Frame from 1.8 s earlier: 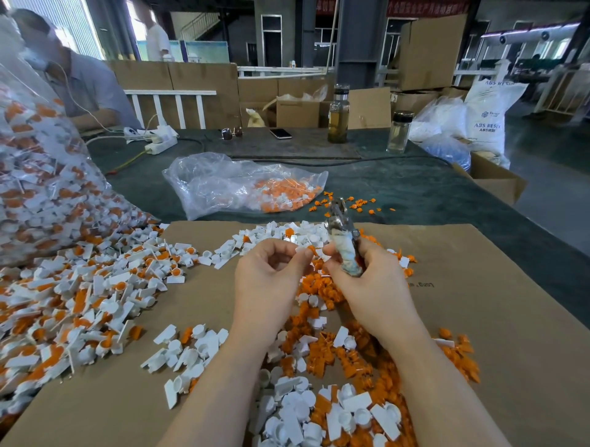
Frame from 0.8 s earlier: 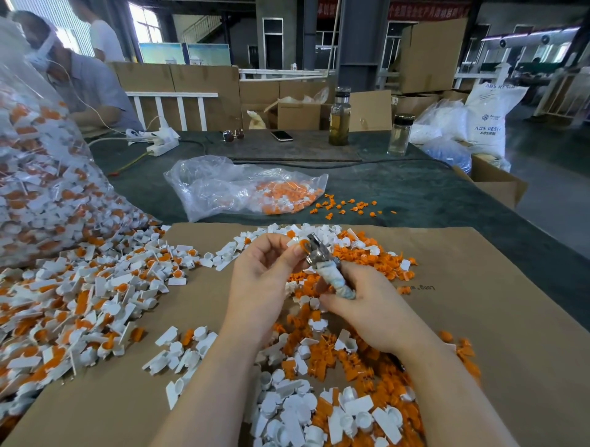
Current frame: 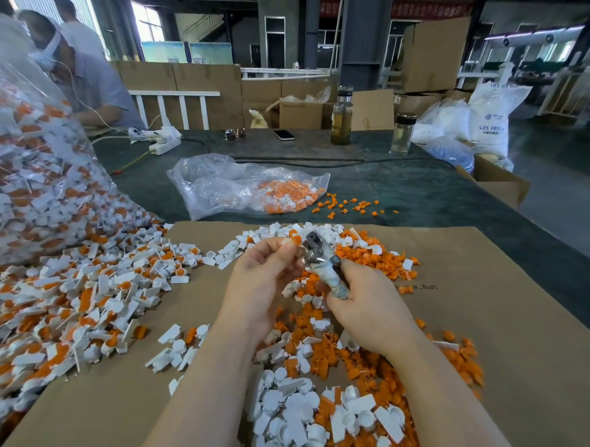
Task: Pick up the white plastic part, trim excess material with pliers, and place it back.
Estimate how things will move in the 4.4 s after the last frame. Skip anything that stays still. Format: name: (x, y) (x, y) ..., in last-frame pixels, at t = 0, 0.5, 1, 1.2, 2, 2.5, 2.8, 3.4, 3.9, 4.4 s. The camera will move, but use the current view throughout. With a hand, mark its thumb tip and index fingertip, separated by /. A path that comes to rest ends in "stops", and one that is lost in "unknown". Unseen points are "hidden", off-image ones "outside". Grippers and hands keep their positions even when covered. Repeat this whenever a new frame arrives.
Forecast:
metal pliers with taped handle: (324, 263) (347, 253) (344, 257) (318, 275) (311, 289) (347, 243) (352, 241) (351, 241) (350, 243) (334, 255)
left hand: (295, 245)/(296, 246) (143, 264)/(147, 252) (205, 232)/(214, 233) (273, 261)/(275, 257) (284, 278)/(284, 280) (296, 260)/(297, 267) (302, 273)/(299, 274) (293, 303)/(288, 283) (298, 288)/(293, 293) (301, 288)/(301, 272)
right hand: (323, 292)/(328, 292) (341, 274)/(349, 273) (337, 277)/(347, 282) (316, 294)/(329, 295) (307, 309)/(315, 298) (328, 263)/(330, 258) (331, 260)/(335, 248) (333, 261)/(338, 247) (333, 262)/(337, 250) (322, 280)/(321, 265)

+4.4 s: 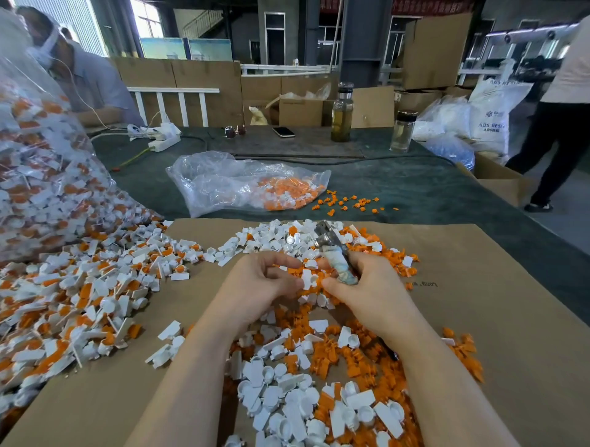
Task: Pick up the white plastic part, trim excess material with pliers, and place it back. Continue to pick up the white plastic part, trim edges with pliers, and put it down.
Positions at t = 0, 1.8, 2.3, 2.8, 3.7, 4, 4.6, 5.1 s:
metal pliers with taped handle: (334, 252) hidden hidden (414, 232) (329, 245) (341, 238) (343, 236) (338, 240)
white plastic part with orange insert: hidden (283, 282) (283, 285) (277, 266) (299, 255) (303, 252) (317, 254) (316, 255)
left hand: (301, 285)/(301, 269) (294, 281)/(288, 271) (289, 284)/(284, 274) (286, 264)/(281, 256) (301, 262)/(299, 258) (307, 259)/(302, 257) (325, 259)/(320, 254) (325, 260)/(318, 259)

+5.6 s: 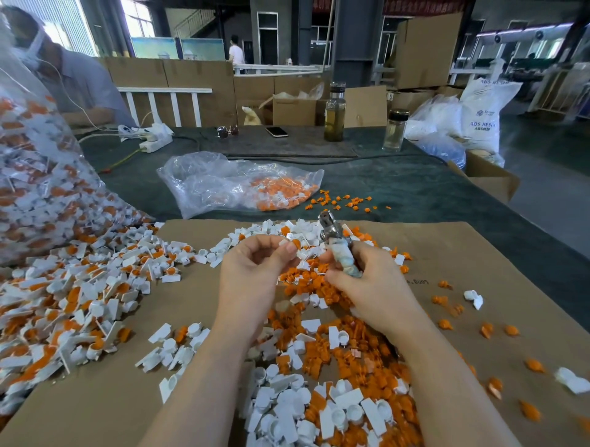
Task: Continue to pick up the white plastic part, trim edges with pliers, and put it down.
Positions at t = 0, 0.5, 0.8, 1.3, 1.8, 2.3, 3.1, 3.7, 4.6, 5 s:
metal pliers with taped handle: (336, 243) (320, 260) (317, 260) (317, 259) (323, 257) (321, 268) (340, 260) (321, 284) (335, 242) (339, 236)
white plastic part with orange insert: (289, 243) (292, 241) (287, 239) (233, 228) hidden hidden hidden hidden hidden hidden
left hand: (291, 244)/(289, 243) (291, 245)/(293, 243) (289, 242)/(290, 241) (231, 233)/(236, 229) (131, 279)/(138, 264) (295, 324)/(295, 302) (274, 278)/(288, 277) (291, 311)/(286, 295) (295, 258)/(292, 259) (302, 258)/(299, 257)
right hand: (326, 268)/(323, 259) (311, 287)/(311, 280) (316, 283)/(309, 283) (315, 282)/(318, 278) (325, 280)/(328, 280) (324, 287)/(335, 282) (335, 278)/(345, 276) (318, 300)/(328, 291) (317, 258)/(324, 254) (315, 251)/(323, 249)

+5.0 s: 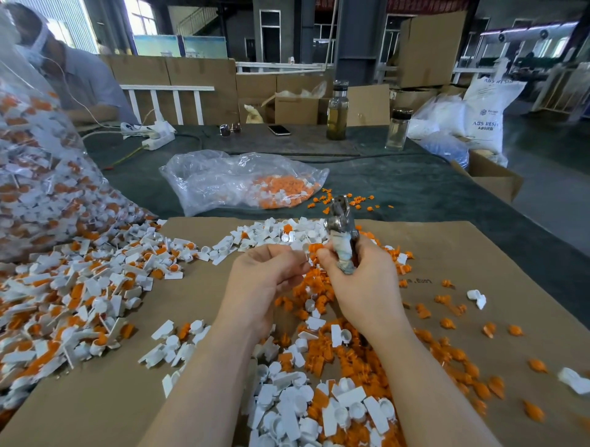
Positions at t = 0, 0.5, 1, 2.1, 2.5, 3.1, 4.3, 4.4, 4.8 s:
metal pliers with taped handle: (342, 234) (345, 233) (336, 237) (321, 258) (318, 259) (320, 259) (325, 259) (325, 258) (326, 252)
white plastic part with orange insert: (298, 247) (311, 246) (311, 251) (291, 236) (289, 236) (213, 230) hidden hidden hidden
left hand: (305, 256)/(302, 254) (316, 253)/(309, 249) (316, 254)/(312, 251) (295, 239)/(294, 237) (294, 239)/(292, 235) (212, 233)/(220, 228) (310, 316)/(307, 305) (312, 316)/(309, 305) (302, 262)/(307, 258)
right hand: (318, 249)/(326, 247) (320, 247)/(333, 248) (319, 256)/(325, 251) (307, 284)/(310, 278) (316, 285)/(311, 283) (318, 283)/(324, 283) (328, 279)/(343, 282) (326, 279)/(343, 282) (320, 271)/(330, 276)

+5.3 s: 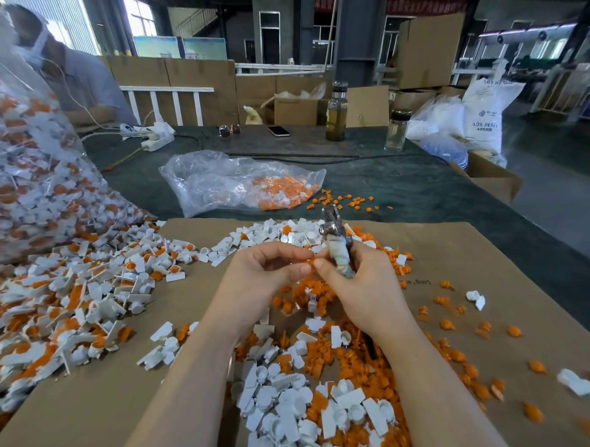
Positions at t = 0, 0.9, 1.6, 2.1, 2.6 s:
metal pliers with taped handle: (336, 241) (315, 264) (314, 274) (308, 284) (304, 297)
small white plastic part: hidden (269, 306) (278, 304) (282, 301) (278, 304)
left hand: (310, 269)/(312, 254) (271, 316)/(263, 306) (280, 303)/(271, 300) (290, 308)/(280, 296) (291, 314)/(278, 298)
right hand: (315, 259)/(316, 256) (313, 283)/(324, 280) (314, 292)/(323, 283) (305, 301)/(317, 288) (287, 318)/(310, 282)

